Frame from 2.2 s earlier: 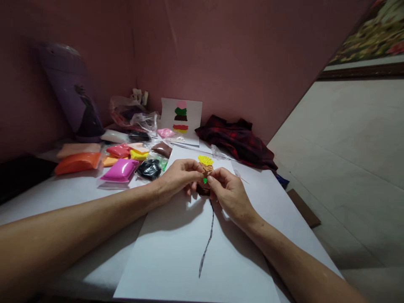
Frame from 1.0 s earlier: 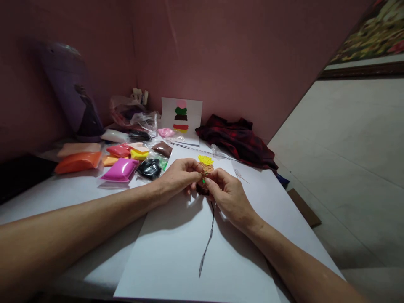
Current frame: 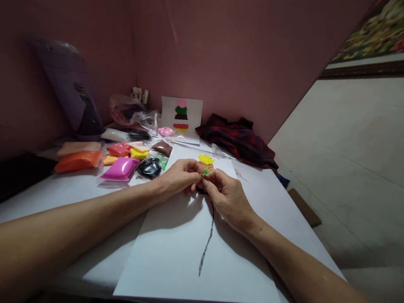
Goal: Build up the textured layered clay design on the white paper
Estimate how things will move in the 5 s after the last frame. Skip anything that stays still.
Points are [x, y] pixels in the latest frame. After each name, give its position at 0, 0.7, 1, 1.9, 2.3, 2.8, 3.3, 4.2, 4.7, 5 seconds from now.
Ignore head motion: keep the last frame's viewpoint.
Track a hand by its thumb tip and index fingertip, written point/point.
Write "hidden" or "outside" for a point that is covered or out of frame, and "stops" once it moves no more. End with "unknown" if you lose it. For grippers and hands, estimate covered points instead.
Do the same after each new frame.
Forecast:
left hand: [204, 179]/[204, 176] [202, 181]/[204, 178] [199, 183]/[203, 180] [199, 184]/[204, 181] [199, 184]/[204, 181] [199, 183]/[204, 179] [199, 183]/[204, 180] [198, 184]/[204, 181] [198, 184]/[204, 184] [198, 184]/[203, 184]

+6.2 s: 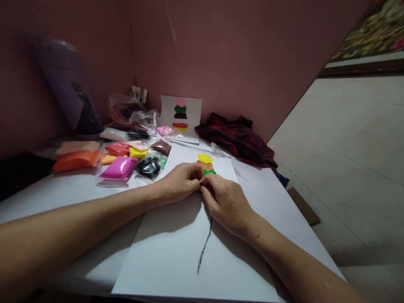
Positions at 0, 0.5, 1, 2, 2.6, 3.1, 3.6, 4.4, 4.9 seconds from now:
left hand: [197, 183]/[201, 183] [197, 183]/[202, 185] [196, 184]/[201, 185] [201, 183]/[203, 179] [205, 183]/[204, 177] [205, 179]/[202, 178] [204, 179]/[202, 179] [207, 177]/[204, 182] [205, 181]/[203, 185]
right hand: [205, 187]/[203, 190] [204, 189]/[202, 191] [203, 190]/[203, 192] [209, 181]/[207, 184] [210, 176]/[208, 182] [211, 173]/[210, 184] [209, 174]/[208, 181] [208, 174]/[209, 183] [208, 176]/[208, 185]

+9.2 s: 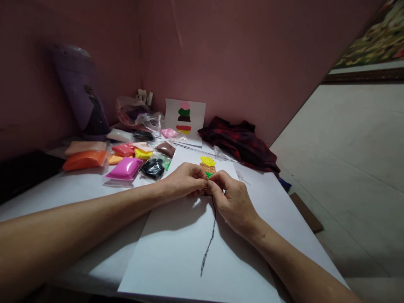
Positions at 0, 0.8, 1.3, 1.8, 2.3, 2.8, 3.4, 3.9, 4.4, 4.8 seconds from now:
right hand: [211, 182]/[207, 186] [211, 182]/[208, 179] [211, 180]/[212, 175] [214, 177]/[213, 175] [213, 178]/[213, 175] [214, 178]/[214, 175] [212, 180]/[212, 175] [212, 182]/[212, 176] [212, 181]/[215, 174] [212, 177]/[214, 172]

